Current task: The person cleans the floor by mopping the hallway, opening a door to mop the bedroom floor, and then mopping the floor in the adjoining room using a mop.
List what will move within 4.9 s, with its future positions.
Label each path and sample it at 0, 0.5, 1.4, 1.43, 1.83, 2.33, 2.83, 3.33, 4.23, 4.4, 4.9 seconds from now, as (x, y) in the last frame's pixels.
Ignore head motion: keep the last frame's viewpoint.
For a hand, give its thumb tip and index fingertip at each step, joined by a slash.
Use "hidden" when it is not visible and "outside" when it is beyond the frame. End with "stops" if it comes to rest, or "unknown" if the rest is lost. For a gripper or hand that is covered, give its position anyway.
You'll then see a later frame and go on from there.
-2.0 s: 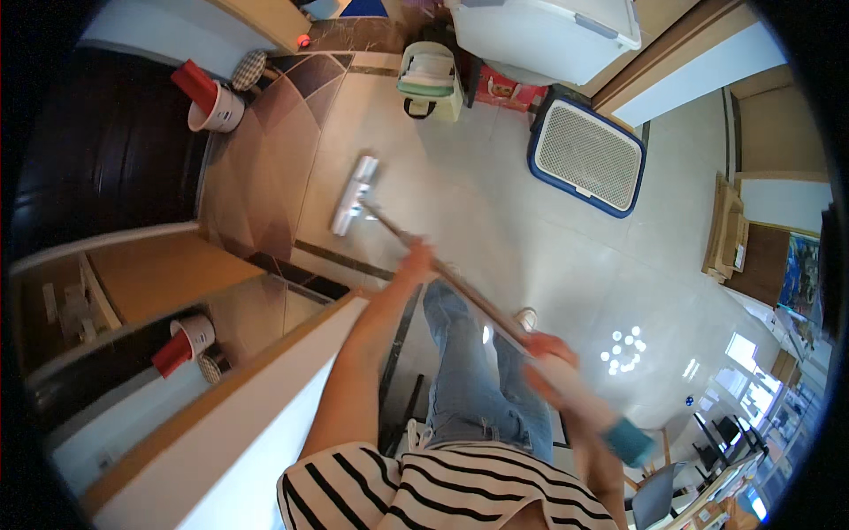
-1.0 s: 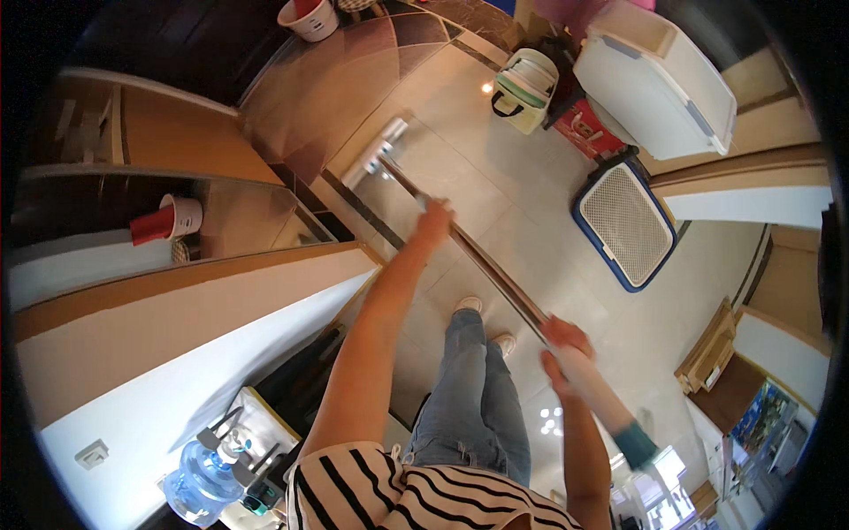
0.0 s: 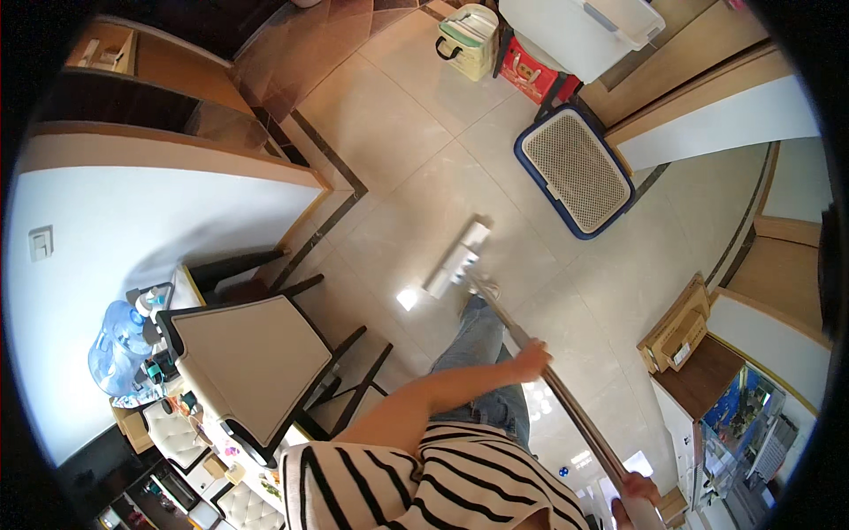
sponge mop with metal pole and white-teal handle: (553, 380) (511, 324) (631, 401) (641, 399) (629, 374) (513, 293) (613, 292) (638, 428) (569, 399) (562, 400) (621, 504)
left hand: (536, 367)/(538, 364) (490, 316)/(490, 309) (607, 384)/(608, 383) (624, 386)/(625, 385) (598, 363)/(605, 352) (455, 278)/(458, 276) (569, 263)/(573, 264) (612, 403)/(615, 401) (524, 350)/(528, 345) (523, 352)/(525, 343) (607, 485)/(608, 484)
right hand: (611, 480)/(620, 473) (614, 419)/(618, 408) (690, 457)/(700, 447) (698, 459)/(709, 449) (719, 417)/(727, 409) (592, 327)/(595, 316) (675, 377)/(687, 369) (658, 504)/(667, 499) (613, 464)/(617, 458) (606, 462)/(607, 455) outside

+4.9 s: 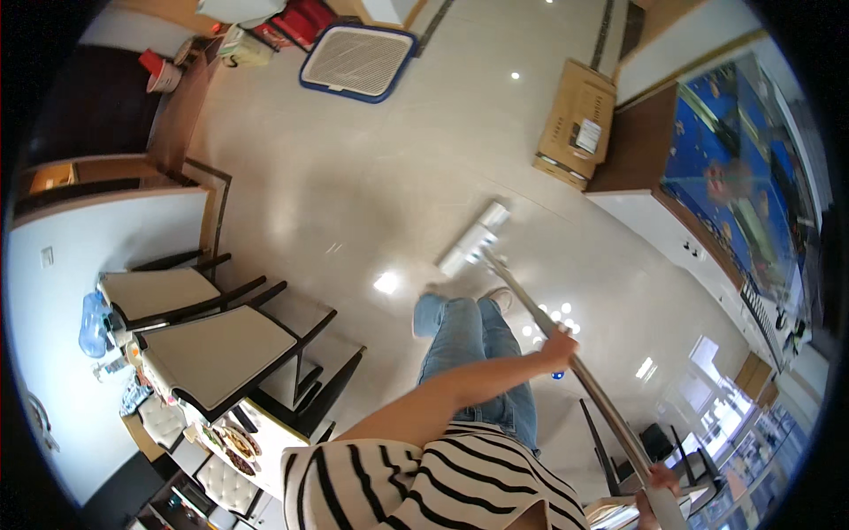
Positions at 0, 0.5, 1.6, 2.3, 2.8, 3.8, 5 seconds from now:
sponge mop with metal pole and white-teal handle: (581, 372) (562, 316) (602, 110) (609, 407) (565, 398) (654, 434) (577, 360)
left hand: (560, 350)/(562, 348) (526, 295)/(528, 290) (565, 107)/(569, 106) (589, 384)/(591, 381) (545, 375)/(547, 369) (635, 416)/(637, 412) (520, 329)/(521, 326)
right hand: (639, 480)/(652, 473) (657, 415)/(660, 405) (664, 182)/(680, 169) (637, 503)/(649, 500) (630, 505)/(636, 494) (688, 504)/(694, 500) (640, 414)/(652, 403)

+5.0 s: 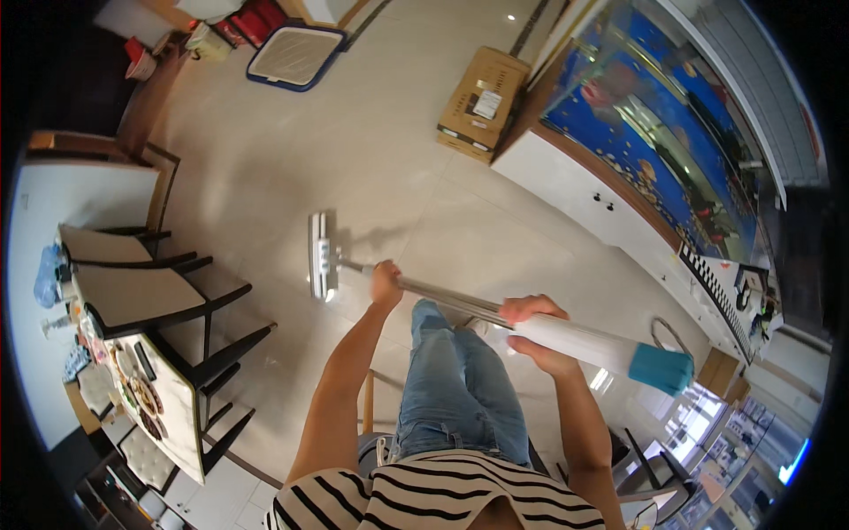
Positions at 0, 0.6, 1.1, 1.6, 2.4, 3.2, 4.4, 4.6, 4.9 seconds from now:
sponge mop with metal pole and white-teal handle: (438, 295) (607, 353) (608, 360) (551, 340) (392, 330) (559, 326) (593, 309) (516, 312) (384, 383)
left hand: (395, 280)/(396, 276) (577, 337)/(577, 334) (590, 352)/(589, 350) (572, 362)/(571, 360) (379, 319)/(380, 314) (584, 327)/(584, 326) (639, 314)/(638, 313) (554, 309)/(553, 310) (380, 369)/(374, 365)
right hand: (507, 346)/(516, 324) (673, 443)/(684, 428) (672, 436)/(682, 416) (651, 450)/(649, 428) (473, 374)/(453, 348) (690, 361)/(682, 343) (721, 351)/(720, 335) (666, 338)/(663, 324) (446, 375)/(424, 365)

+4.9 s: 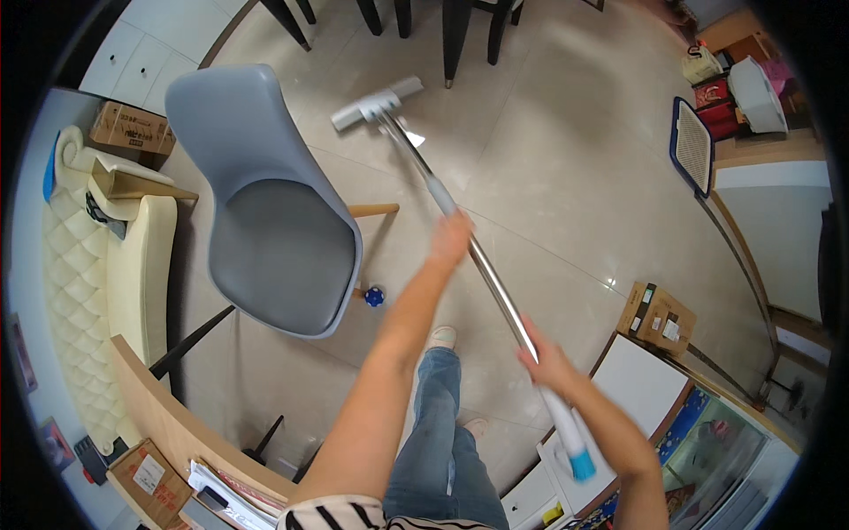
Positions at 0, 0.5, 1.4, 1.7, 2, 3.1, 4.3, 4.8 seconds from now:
sponge mop with metal pole and white-teal handle: (475, 252) (468, 171) (551, 440) (543, 473) (504, 470) (465, 460) (487, 444) (363, 426)
left hand: (478, 241)/(481, 232) (453, 250)/(455, 220) (562, 456)/(563, 451) (559, 489)/(563, 487) (508, 463)/(511, 461) (496, 475)/(496, 469) (485, 445)/(490, 440) (354, 408)/(353, 403)
right hand: (534, 355)/(539, 322) (535, 231)/(529, 207) outside outside outside outside (594, 518)/(585, 500) (436, 465)/(416, 448)

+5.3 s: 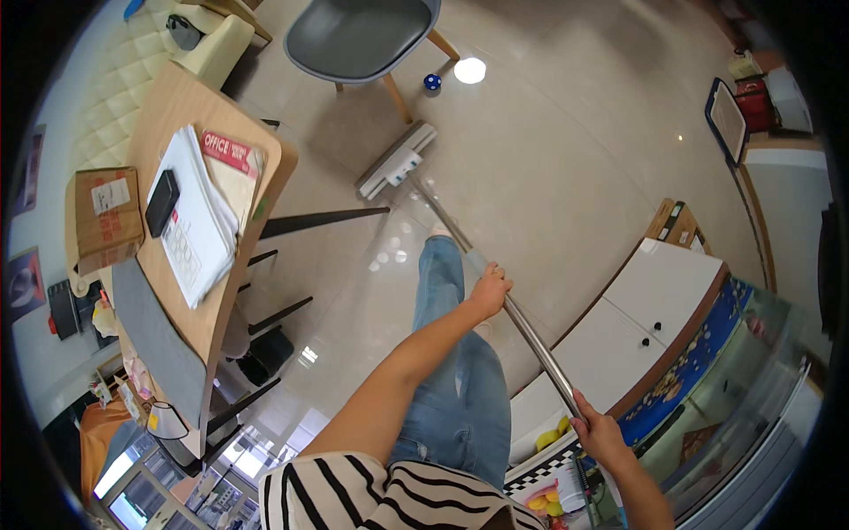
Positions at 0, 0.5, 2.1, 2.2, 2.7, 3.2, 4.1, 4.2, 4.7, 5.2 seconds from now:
sponge mop with metal pole and white-teal handle: (505, 302) (497, 444) (434, 439) (407, 396) (296, 304) (398, 431) (407, 437) (396, 424) (450, 400) (582, 388)
left hand: (501, 293)/(504, 292) (501, 453)/(504, 451) (449, 470)/(449, 470) (426, 416)/(426, 416) (287, 294)/(287, 277) (402, 410)/(407, 405) (379, 430)/(381, 426) (366, 422)/(368, 419) (419, 366)/(421, 362) (563, 330)/(565, 334)
right hand: (574, 425)/(578, 395) outside outside (458, 504)/(461, 487) (315, 343)/(313, 327) (429, 509)/(431, 494) outside outside/(421, 507) (499, 466)/(505, 460) (588, 493)/(591, 494)

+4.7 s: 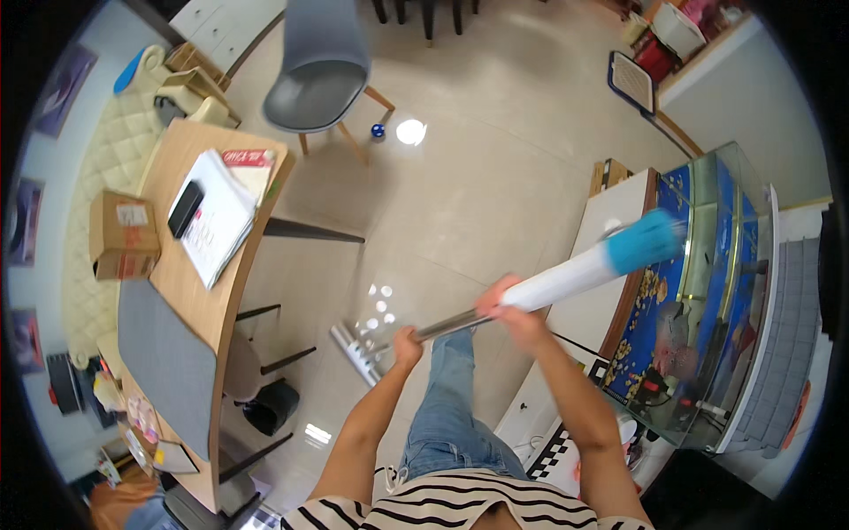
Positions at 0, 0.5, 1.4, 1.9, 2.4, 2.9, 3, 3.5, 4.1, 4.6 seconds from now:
sponge mop with metal pole and white-teal handle: (444, 327) (562, 289) outside (446, 498) outside outside outside (322, 514) (384, 478) (401, 472)
left hand: (416, 338)/(416, 335) (531, 268)/(535, 270) (393, 514)/(395, 517) (447, 454)/(453, 456) (415, 505)/(420, 507) outside outside outside (336, 505)/(336, 499) (370, 478)/(372, 473)
right hand: (494, 312)/(496, 303) (620, 367)/(625, 370) outside outside outside outside outside (344, 492)/(341, 492) (403, 462)/(403, 463) (458, 458)/(455, 459)

